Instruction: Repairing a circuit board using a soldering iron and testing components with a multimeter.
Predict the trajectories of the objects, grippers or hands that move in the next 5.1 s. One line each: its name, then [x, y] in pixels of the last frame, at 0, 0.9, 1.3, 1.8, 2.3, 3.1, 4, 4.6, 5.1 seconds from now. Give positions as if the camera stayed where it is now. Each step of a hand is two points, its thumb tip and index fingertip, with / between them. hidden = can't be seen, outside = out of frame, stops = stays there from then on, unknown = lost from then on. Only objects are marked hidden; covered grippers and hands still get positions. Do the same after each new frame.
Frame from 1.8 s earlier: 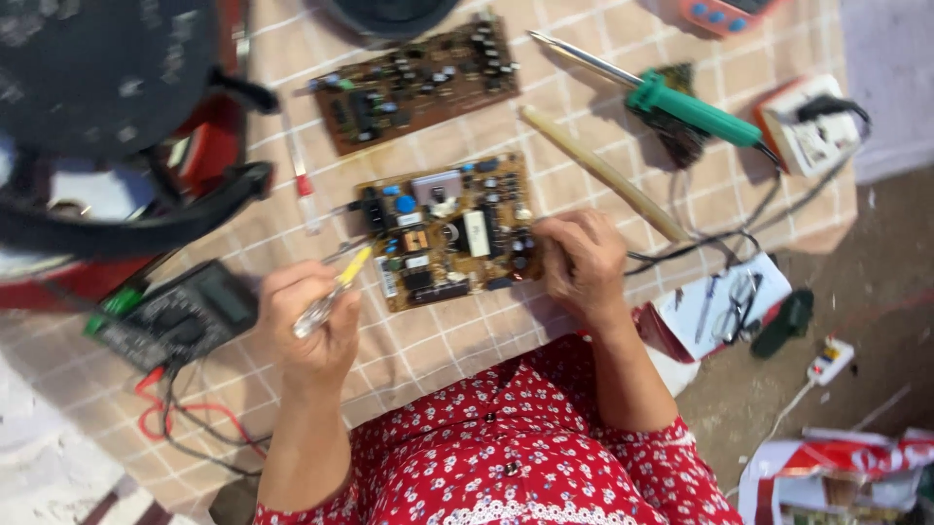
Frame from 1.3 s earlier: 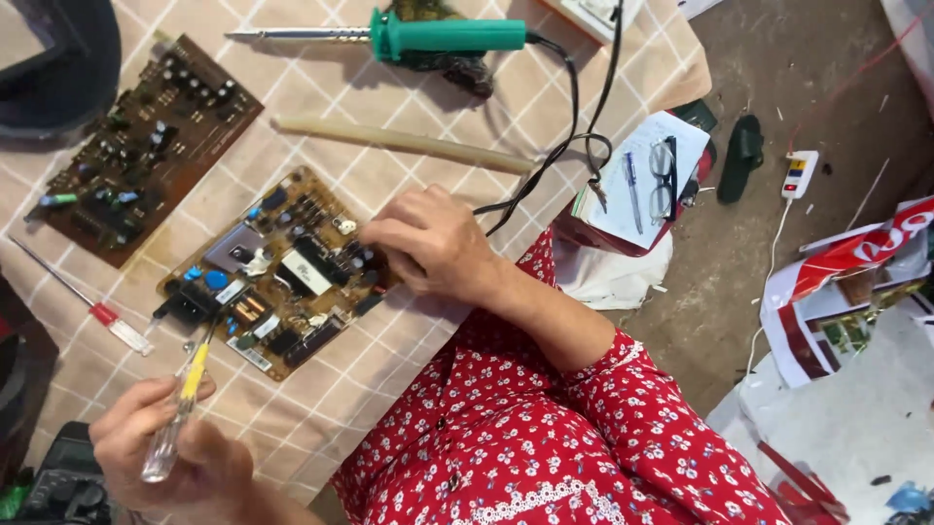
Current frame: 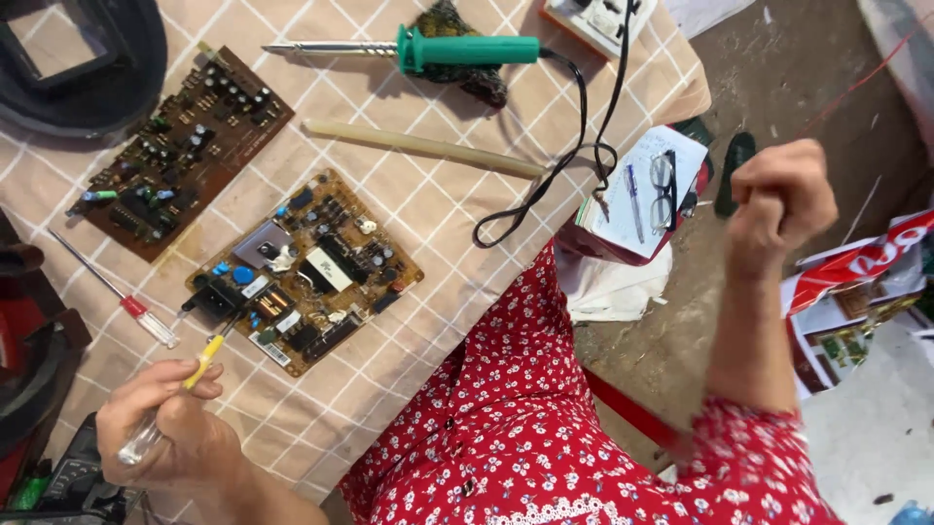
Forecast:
yellow screwdriver with clear handle: [187, 385] [178, 378] [152, 377] [141, 376] [147, 362] [202, 321] [331, 151] [306, 178] [277, 208]
left hand: [171, 405]/[171, 385] [145, 425]/[143, 376] [161, 372]/[143, 372] [161, 363]/[143, 358] [170, 351]/[169, 331] [211, 332]/[196, 317] [221, 306]/[184, 277] stops
right hand: [759, 176]/[732, 190] [641, 215]/[653, 226] [587, 203]/[563, 187] [313, 191]/[290, 196] [320, 195]/[301, 205] [243, 330]/[201, 298] [361, 132]/[364, 81] [326, 163]/[317, 116] [294, 203]/[279, 130]

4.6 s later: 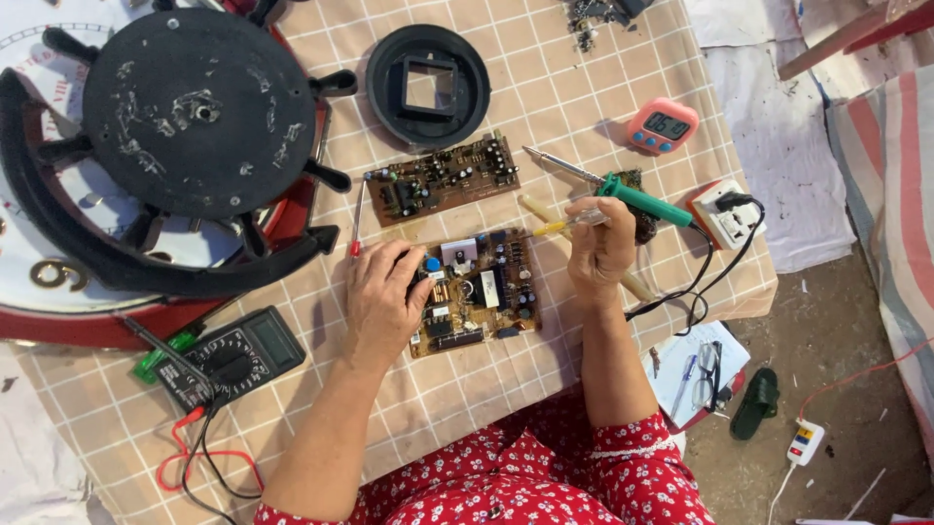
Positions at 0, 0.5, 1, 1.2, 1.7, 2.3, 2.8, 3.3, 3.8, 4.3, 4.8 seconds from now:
yellow screwdriver with clear handle: [566, 223] [544, 231] [498, 263] [494, 266] hidden hidden [512, 293] [498, 296] [499, 295] [503, 300] [503, 304]
left hand: [435, 277]/[424, 247] [435, 279]/[423, 249] [435, 279]/[424, 246] [435, 279]/[424, 245] [530, 334]/[521, 280] [518, 317]/[524, 277] [529, 311]/[525, 285] [525, 304]/[515, 284] [517, 309]/[515, 282] [520, 309]/[524, 284] [519, 312]/[521, 288]
right hand: [584, 221]/[602, 194] [554, 233]/[587, 191] [502, 267]/[515, 245] [497, 273]/[509, 254] [484, 315]/[477, 281] [482, 303]/[475, 263] [482, 286]/[478, 270] [470, 291]/[471, 272] [480, 298]/[475, 270] [479, 307]/[472, 271] [472, 302]/[470, 270]

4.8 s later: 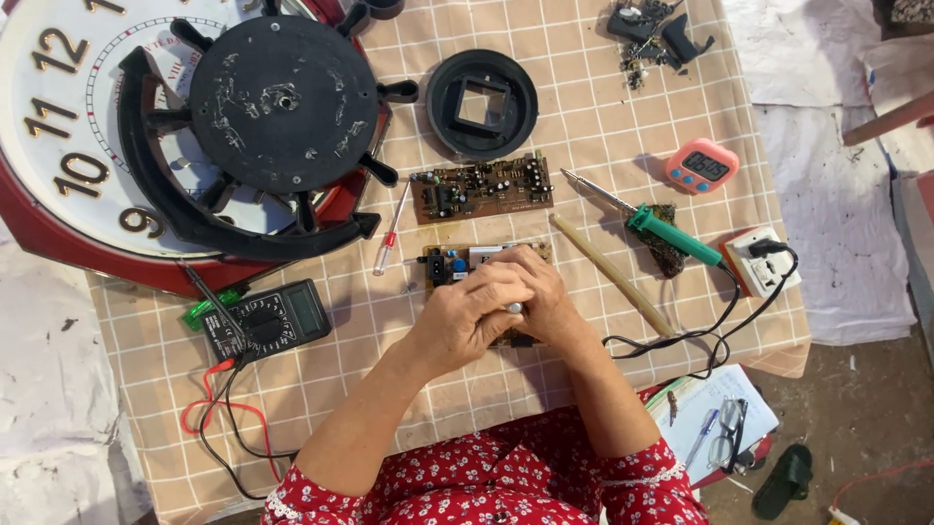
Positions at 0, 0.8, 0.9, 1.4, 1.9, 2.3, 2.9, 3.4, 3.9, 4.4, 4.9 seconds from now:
yellow screwdriver with clear handle: [512, 308] [476, 290] [476, 287] [474, 289] [532, 289] [535, 295] [552, 289] [559, 275] stops
left hand: [524, 313]/[530, 292] [507, 297]/[486, 276] [507, 294]/[494, 271] [488, 305]/[464, 292] [544, 299]/[524, 287] [561, 305]/[541, 290] [576, 292]/[575, 272] [582, 290]/[582, 262] [584, 288]/[582, 264] [581, 288]/[580, 269] [585, 279]/[588, 264]
right hand: [485, 304]/[488, 275] [555, 240]/[548, 230] [555, 241]/[548, 230] [577, 235]/[565, 229] [617, 228]/[601, 231] [612, 228]/[597, 233] [574, 280]/[552, 275] [558, 276]/[551, 275] stops

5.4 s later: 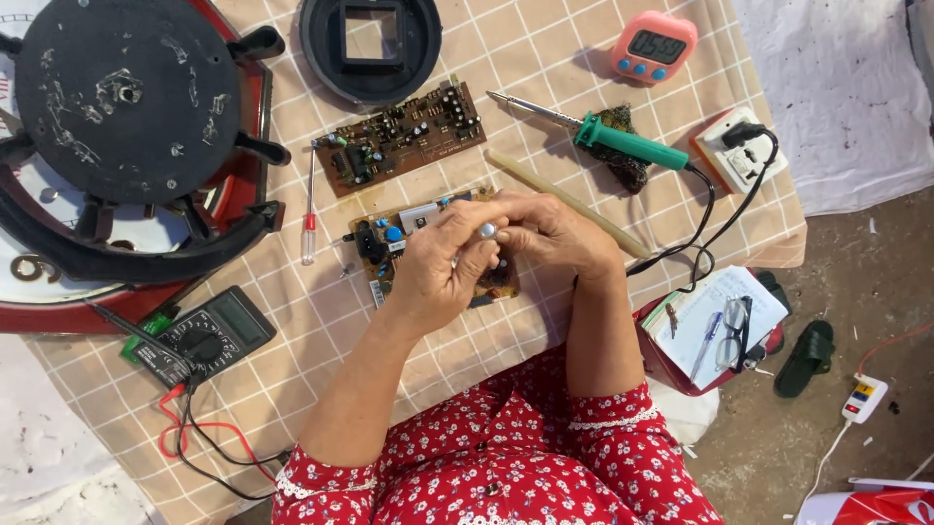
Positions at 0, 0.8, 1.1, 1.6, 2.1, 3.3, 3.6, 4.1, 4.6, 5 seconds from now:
yellow screwdriver with clear handle: [489, 230] [437, 259] [333, 320] [371, 302] [344, 328] [367, 339] stops
left hand: [497, 235]/[506, 213] [440, 268]/[437, 249] [317, 353]/[324, 340] [366, 363]/[376, 355] [349, 376]/[354, 358] [346, 273]/[344, 269] [339, 250]/[349, 241] [340, 242]/[350, 234] [350, 244]/[352, 240] [348, 245]/[350, 238]
right hand: [486, 230]/[482, 235] [499, 204]/[483, 192] [499, 200]/[482, 191] [479, 214]/[462, 211] [481, 205]/[463, 209] [479, 205]/[459, 201] [475, 205]/[453, 204] [474, 203]/[457, 199] stops

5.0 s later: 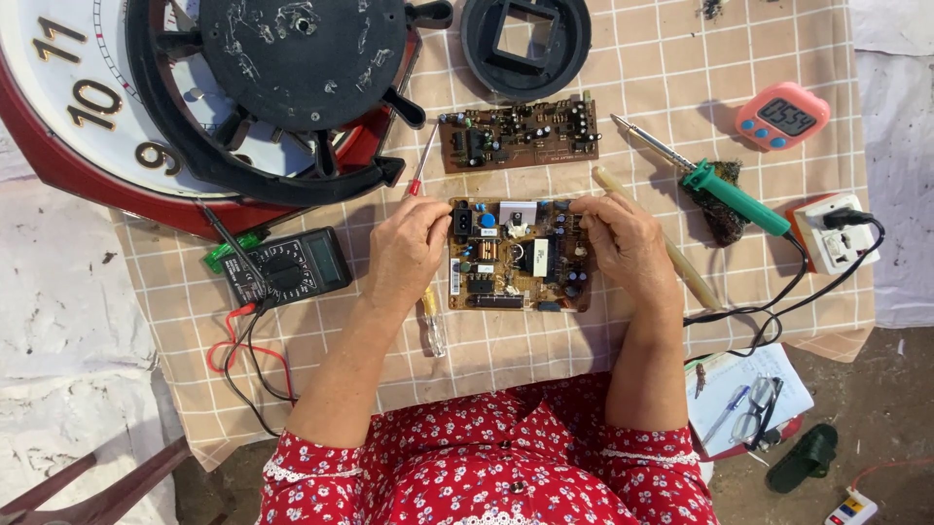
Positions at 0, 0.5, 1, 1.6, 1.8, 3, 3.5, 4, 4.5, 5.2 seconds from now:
yellow screwdriver with clear handle: [430, 311] [431, 302] [429, 315] [421, 186] [419, 185] [422, 198] [425, 202] [432, 216] [439, 221] [427, 189]
left hand: [447, 218]/[451, 213] [429, 336]/[443, 324] [426, 326]/[427, 307] [431, 200]/[428, 185] [427, 201]/[422, 186] [437, 205]/[431, 187] [435, 207]/[430, 189] [450, 216]/[447, 194] [464, 212]/[449, 194] [445, 189]/[436, 136]
right hand: [585, 213]/[573, 205] [585, 214]/[573, 208] [599, 260]/[582, 250] [603, 289]/[586, 291] [605, 289]/[585, 290] [605, 289]/[584, 289] [603, 287]/[581, 287] [603, 283]/[582, 284] stops

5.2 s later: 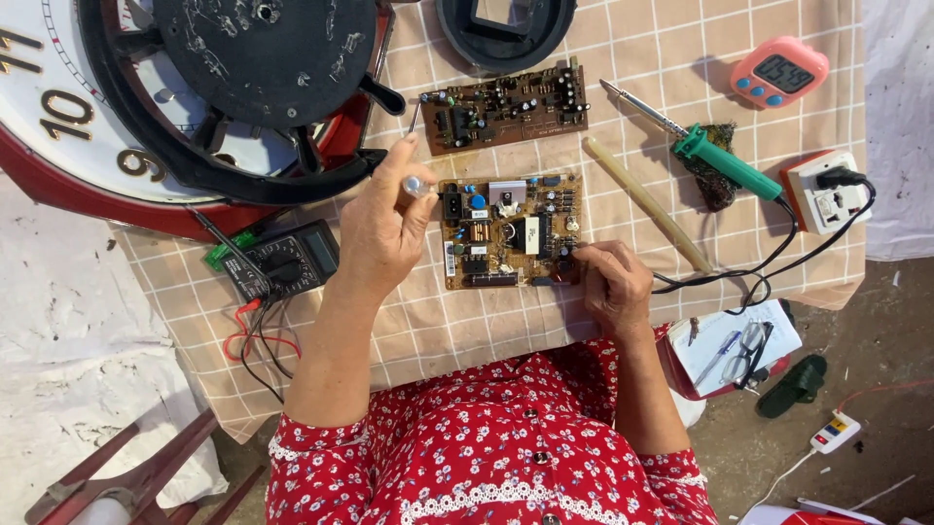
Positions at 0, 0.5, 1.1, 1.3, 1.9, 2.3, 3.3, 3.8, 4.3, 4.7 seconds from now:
yellow screwdriver with clear handle: [413, 187] [418, 192] [423, 188] [429, 193] [445, 206] [445, 209] hidden hidden hidden hidden
left hand: [430, 191]/[417, 142] [439, 195]/[432, 156] [430, 193]/[433, 168] [435, 199]/[436, 178] [445, 208]/[432, 199] [435, 217]/[426, 201] [434, 219]/[440, 199] [439, 220]/[442, 199] [446, 223]/[448, 202] [435, 218]/[441, 196]
right hand: [592, 253]/[574, 256] [593, 254]/[573, 255] [592, 255]/[572, 255] [592, 255]/[572, 255] [593, 261]/[580, 256] [613, 272]/[589, 257] [596, 258]/[575, 261] stops

